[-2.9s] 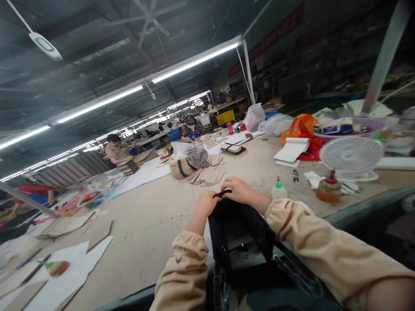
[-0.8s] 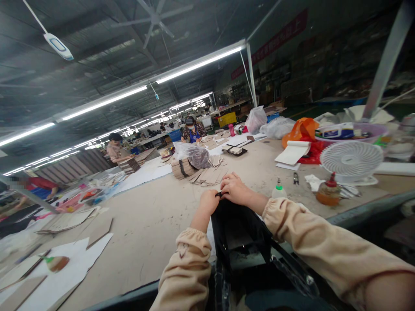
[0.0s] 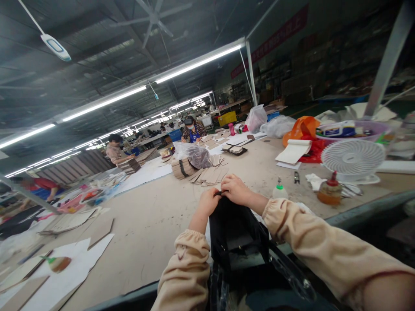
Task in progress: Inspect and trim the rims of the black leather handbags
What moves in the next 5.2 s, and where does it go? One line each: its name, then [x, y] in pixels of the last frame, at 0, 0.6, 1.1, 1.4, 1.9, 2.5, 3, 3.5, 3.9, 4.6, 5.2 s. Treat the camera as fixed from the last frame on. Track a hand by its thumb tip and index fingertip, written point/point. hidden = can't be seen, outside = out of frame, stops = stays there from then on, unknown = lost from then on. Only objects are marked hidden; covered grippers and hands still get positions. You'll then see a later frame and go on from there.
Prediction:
black leather handbag: [237, 237] [238, 237] [241, 237] [242, 235] stops
right hand: [223, 193]/[223, 195] [223, 192]/[224, 194] [230, 193]/[223, 184] [230, 194]/[223, 185] [231, 194]/[225, 189] [232, 194]/[225, 189] [232, 194]/[225, 189] [230, 194]/[224, 189] [230, 194]/[226, 192] [228, 192]/[228, 193] [226, 193]/[223, 194]

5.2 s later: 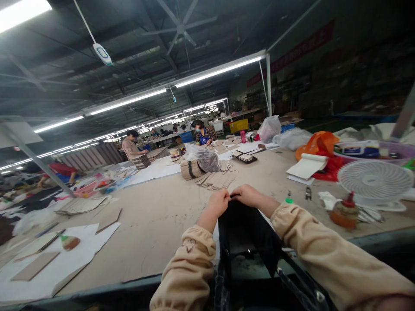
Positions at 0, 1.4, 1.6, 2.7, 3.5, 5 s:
black leather handbag: [246, 242] [249, 241] [248, 242] [253, 238] [252, 245] [238, 240]
right hand: [233, 199]/[230, 199] [234, 198]/[231, 199] [234, 198]/[231, 199] [234, 198]/[233, 199] [235, 199]/[235, 199] [257, 206]/[248, 202]

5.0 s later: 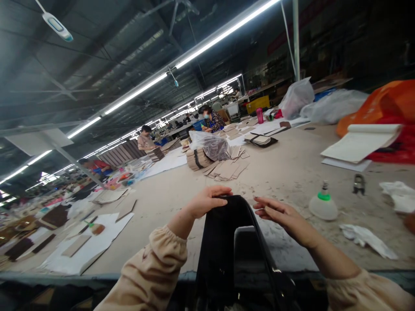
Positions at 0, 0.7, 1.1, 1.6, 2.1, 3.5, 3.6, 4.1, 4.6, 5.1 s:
black leather handbag: [235, 255] [247, 251] [252, 253] [260, 253] [254, 253] [260, 249] [262, 248] [260, 249] [259, 248] [264, 249]
left hand: [229, 204]/[233, 192] [232, 195]/[233, 199] [236, 194]/[234, 199] [228, 196]/[226, 201] [225, 196]/[222, 203] [224, 185]/[234, 202] [223, 185]/[234, 201] [251, 194]/[254, 189] [252, 191]/[252, 194] [254, 190]/[252, 195]
right hand: [266, 207]/[255, 199] [268, 208]/[258, 199] [262, 213]/[255, 196] [268, 207]/[259, 197] [266, 207]/[257, 199] [270, 205]/[260, 197] [270, 205]/[260, 197] [268, 205]/[257, 199] [307, 185]/[302, 193] [280, 214]/[276, 211]

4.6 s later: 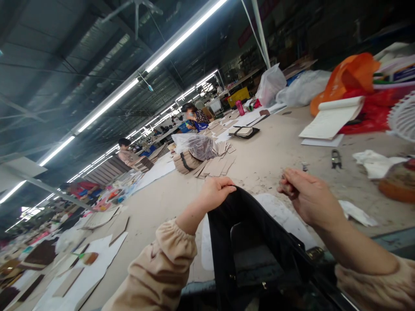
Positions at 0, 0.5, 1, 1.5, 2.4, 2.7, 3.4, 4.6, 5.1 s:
black leather handbag: [250, 247] [252, 248] [248, 248] [243, 249] [242, 244] [242, 247] [239, 244] [236, 248] [243, 251]
left hand: [235, 189]/[236, 191] [236, 187]/[236, 192] [197, 185]/[208, 195] [208, 198]/[207, 205] [217, 193]/[213, 200] [222, 190]/[217, 198] [229, 187]/[222, 192] [213, 196]/[205, 204] [188, 201]/[200, 206]
right hand: [284, 173]/[281, 182] [261, 210]/[260, 206] [258, 210]/[256, 210] [255, 211]/[253, 213] [255, 209]/[251, 213] [254, 211]/[250, 212] [253, 209]/[254, 213] [261, 205]/[257, 218] [319, 279]/[291, 237]

